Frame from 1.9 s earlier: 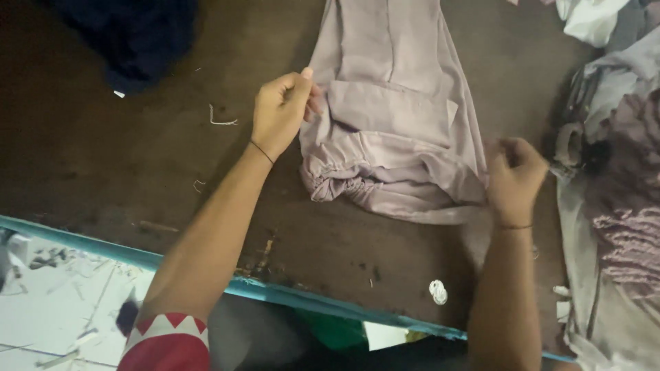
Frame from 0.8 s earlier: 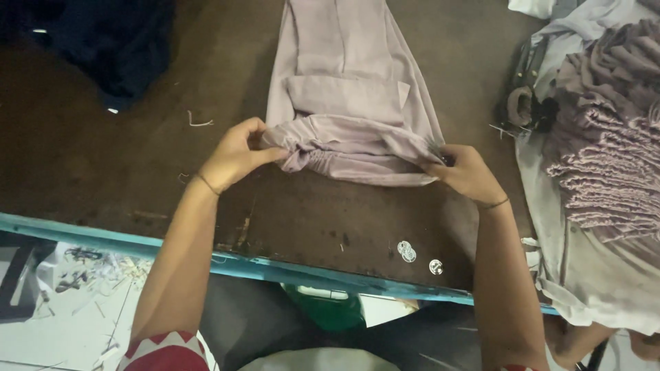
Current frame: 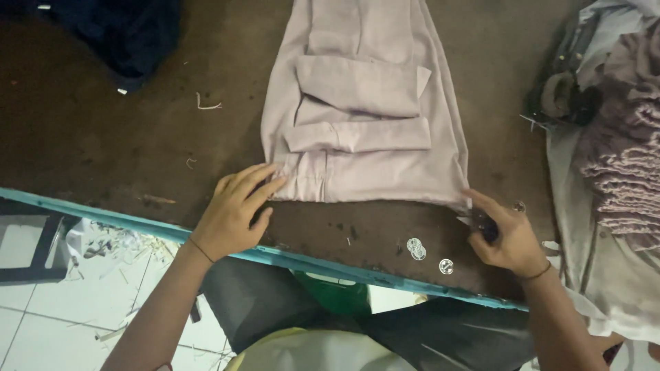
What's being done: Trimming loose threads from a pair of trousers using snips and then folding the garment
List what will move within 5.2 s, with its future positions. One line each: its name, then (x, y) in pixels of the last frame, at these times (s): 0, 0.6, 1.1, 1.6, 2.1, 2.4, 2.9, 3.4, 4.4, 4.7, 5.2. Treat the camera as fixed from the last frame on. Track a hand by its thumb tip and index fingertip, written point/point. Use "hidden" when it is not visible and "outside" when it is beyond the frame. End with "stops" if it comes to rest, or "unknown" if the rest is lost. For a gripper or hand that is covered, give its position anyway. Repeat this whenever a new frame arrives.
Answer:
mauve elastic-waist trousers: (363, 91) (362, 82) (356, 80) (359, 77) (359, 87) (361, 92) (370, 100) (377, 93) (377, 131) (385, 120) (384, 125)
blue-handled thread snips: (481, 223) (474, 148) (472, 131) (478, 140) (490, 123) (438, 112) (521, 176) (501, 215) (553, 222) (557, 223) (569, 204)
left hand: (269, 208)/(287, 181) (282, 126)/(286, 122) (271, 131)/(285, 106) (269, 142)/(284, 125) (285, 158)/(284, 134) (294, 162)/(294, 140) (278, 181)/(283, 164) (294, 210)/(283, 162) (385, 122)/(372, 81) (431, 171)/(424, 149) (305, 53)/(302, 32)
right hand: (475, 234)/(465, 195) (455, 147)/(475, 170) (454, 144)/(476, 157) (457, 159)/(474, 172) (463, 134)/(463, 136) (423, 136)/(422, 123) (491, 189)/(491, 198) (464, 219)/(473, 199) (516, 207)/(530, 196) (516, 207)/(526, 198) (539, 196)/(529, 191)

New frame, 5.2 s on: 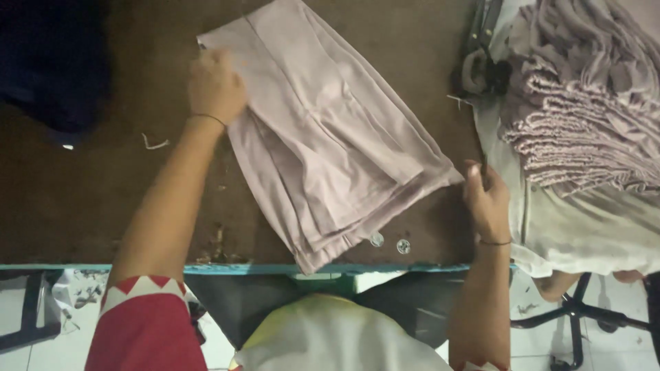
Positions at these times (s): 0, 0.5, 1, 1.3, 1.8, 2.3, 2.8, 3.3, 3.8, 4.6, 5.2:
mauve elastic-waist trousers: (325, 132) (318, 124) (283, 146) (279, 149) (279, 143) (337, 152) (330, 154) (303, 164) (295, 165) (296, 165) (302, 161)
blue-handled thread snips: (485, 175) (443, 137) (442, 102) (388, 143) hidden hidden hidden (456, 140) (459, 149) stops
left hand: (239, 79)/(232, 60) (204, 68)/(197, 66) (115, 148)/(96, 154) (145, 114)/(130, 112) (163, 59)/(149, 44) (318, 78)/(302, 70) (268, 116)/(261, 106) (221, 153)/(211, 148) (239, 137)/(223, 100) (273, 164)/(263, 131) (222, 132)/(206, 103)
right hand: (468, 169)/(464, 165) (431, 142)/(440, 142) (420, 97)/(427, 97) (374, 148)/(361, 136) (428, 141)/(416, 141) (457, 130)/(445, 128) (447, 139)/(453, 141) (443, 139)/(462, 127) (318, 124)/(314, 89) (290, 150)/(285, 121) (345, 79)/(348, 49)

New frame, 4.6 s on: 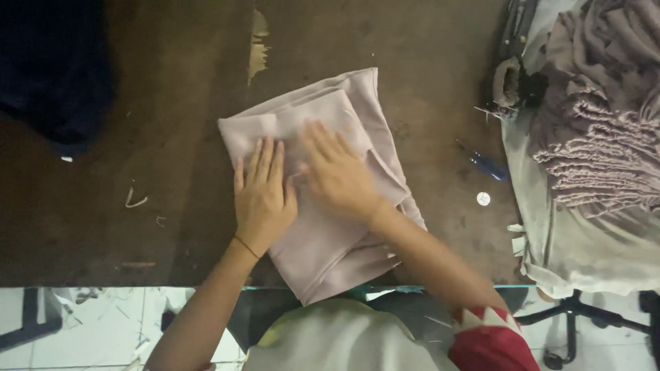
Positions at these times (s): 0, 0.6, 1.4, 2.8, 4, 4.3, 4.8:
mauve elastic-waist trousers: (318, 185) (322, 179) (336, 204) (254, 211) (217, 199) (117, 215) (135, 190)
left hand: (291, 183)/(282, 148) (235, 145)/(218, 113) (256, 204)/(253, 179) (206, 285)/(206, 260) (178, 233)/(181, 241) outside/(9, 235) (12, 223)/outside
right hand: (311, 169)/(306, 137) (371, 89)/(375, 55) (418, 153)/(417, 132) (393, 190)/(363, 173) (329, 196)/(319, 187) (250, 126)/(254, 91) (207, 114)/(221, 82)

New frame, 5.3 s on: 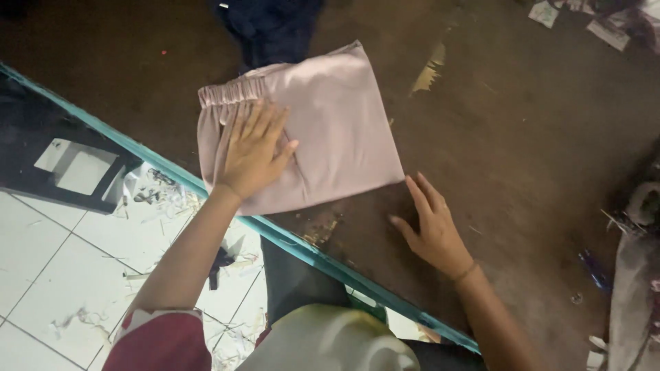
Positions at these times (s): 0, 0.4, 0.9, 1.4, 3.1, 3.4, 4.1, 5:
blue-handled thread snips: (593, 268) (593, 268) (593, 268) (593, 268) (571, 273) outside outside outside
left hand: (295, 144)/(288, 110) (279, 124)/(275, 115) (234, 73)/(236, 73) (231, 71)/(231, 71) unknown
right hand: (396, 218)/(409, 176) (556, 268)/(599, 250) (568, 283)/(592, 269) (568, 283)/(591, 270) (566, 280)/(583, 275) outside outside outside

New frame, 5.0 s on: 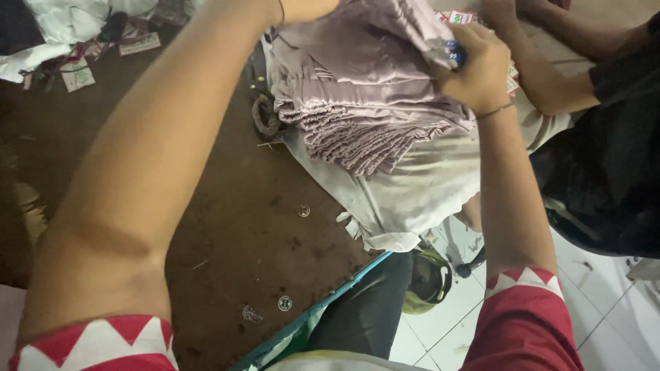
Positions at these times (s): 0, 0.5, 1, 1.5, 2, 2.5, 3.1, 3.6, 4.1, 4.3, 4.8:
mauve elastic-waist trousers: (371, 31) (355, 26) (125, 129) (180, 206) (180, 201) (146, 173) (171, 191) (169, 207) (169, 213) (169, 215) (158, 221)
blue-handled thread snips: (447, 53) (347, 73) (215, 100) (277, 217) (249, 220) (205, 99) (292, 236) (193, 216) (190, 237) (183, 246) (192, 232)
right hand: (433, 58)/(438, 29) outside/(507, 9) (221, 110)/(233, 114) (261, 232)/(251, 202) (247, 228)/(230, 218) (177, 89)/(179, 85) (285, 243)/(293, 227) (193, 221)/(192, 219) (184, 243)/(179, 235) (185, 252)/(179, 241) (182, 242)/(186, 233)

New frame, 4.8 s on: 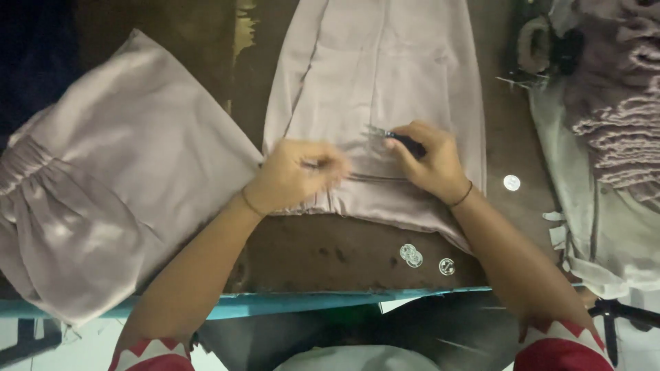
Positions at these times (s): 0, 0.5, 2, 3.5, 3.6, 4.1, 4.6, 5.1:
mauve elastic-waist trousers: (373, 105) (379, 110) (394, 106) (406, 105) (409, 106) (405, 104) (399, 99) (392, 99)
blue-handled thread snips: (397, 139) (433, 104) (406, 155) (434, 165) (435, 164) (458, 133) (442, 123) (426, 125)
left hand: (342, 176)/(347, 177) (375, 175)/(374, 161) (376, 157)/(379, 155) (368, 177)/(366, 159) (367, 175)/(366, 161) (358, 138)/(359, 137) (382, 130)/(393, 116) (382, 115)/(382, 116)
right hand: (384, 144)/(389, 136) (438, 103)/(427, 118) (399, 167)/(405, 152) (438, 195)/(433, 163) (437, 186)/(434, 164) (446, 142)/(439, 136) (441, 132)/(438, 118) (413, 131)/(416, 122)

